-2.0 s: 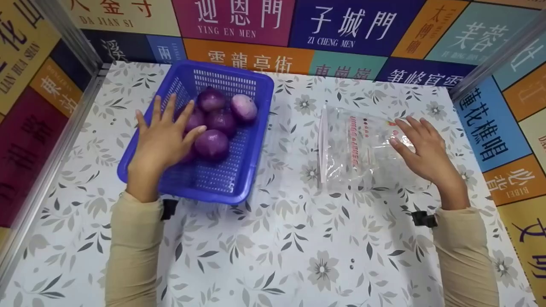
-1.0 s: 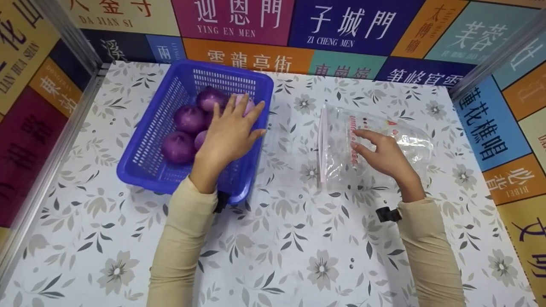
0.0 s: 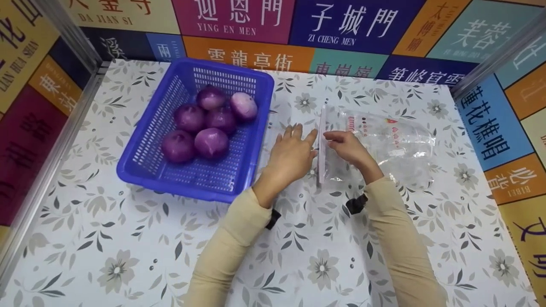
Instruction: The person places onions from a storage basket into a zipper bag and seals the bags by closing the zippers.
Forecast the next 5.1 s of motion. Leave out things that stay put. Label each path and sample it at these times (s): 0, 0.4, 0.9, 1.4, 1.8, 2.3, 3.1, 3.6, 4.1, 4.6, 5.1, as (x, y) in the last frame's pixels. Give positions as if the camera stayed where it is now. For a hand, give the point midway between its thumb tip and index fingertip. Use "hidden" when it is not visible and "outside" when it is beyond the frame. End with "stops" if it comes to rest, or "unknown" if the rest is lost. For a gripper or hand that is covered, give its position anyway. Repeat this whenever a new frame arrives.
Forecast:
left hand: (321, 137) (325, 144) (319, 149) (322, 147) stops
right hand: (332, 135) (331, 139) (330, 144) (327, 145) (330, 146) (331, 146) (342, 141) (357, 130) (361, 131) stops

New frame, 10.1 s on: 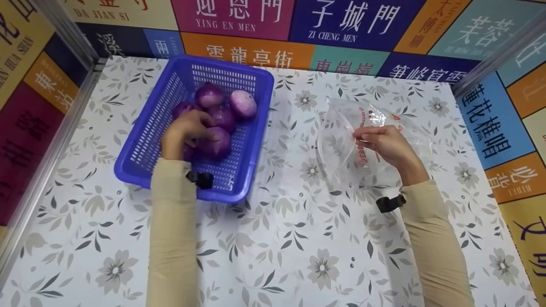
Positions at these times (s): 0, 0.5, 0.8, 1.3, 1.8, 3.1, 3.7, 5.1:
bright purple onion: (214, 142) (216, 143) (216, 143) (217, 143) (217, 143) (217, 130) (220, 123) (242, 110)
left hand: (222, 130) (224, 132) (225, 131) (224, 131) (225, 131) (226, 120) (226, 111) (246, 97)

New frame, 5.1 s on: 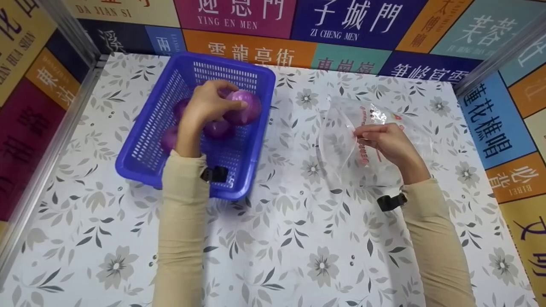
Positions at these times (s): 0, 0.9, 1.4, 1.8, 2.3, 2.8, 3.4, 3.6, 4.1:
bright purple onion: (243, 107) (262, 108) (276, 109) (291, 114) (304, 124) (316, 132) (325, 139) (326, 140) (326, 144)
left hand: (247, 94) (268, 95) (281, 95) (296, 103) (310, 114) (322, 121) (331, 129) (332, 130) (332, 134)

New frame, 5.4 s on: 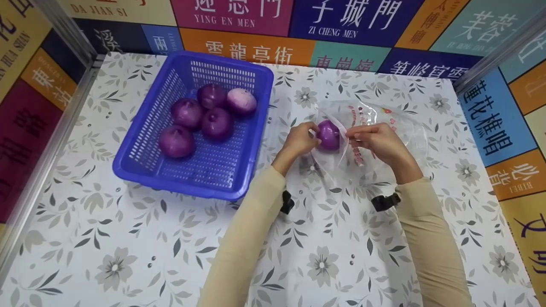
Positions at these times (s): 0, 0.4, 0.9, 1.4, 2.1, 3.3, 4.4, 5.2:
left hand: (325, 133) (326, 126) (327, 115) (316, 98) (286, 80) (227, 94) (218, 109) (223, 112)

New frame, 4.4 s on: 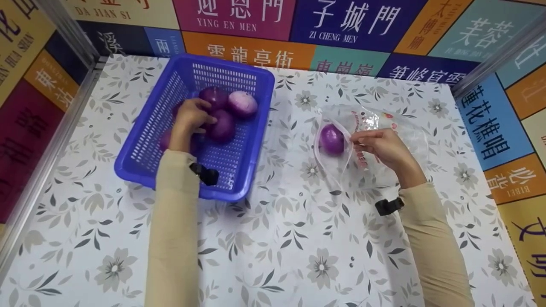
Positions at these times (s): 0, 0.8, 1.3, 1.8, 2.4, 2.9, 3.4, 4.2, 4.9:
dark purple onion: (220, 126) (226, 126) (232, 128) (235, 129) (236, 129) (237, 129) (237, 129) (234, 125) (229, 123)
left hand: (219, 111) (225, 114) (231, 116) (236, 117) (241, 118) (242, 118) (244, 118) (239, 115) (233, 113)

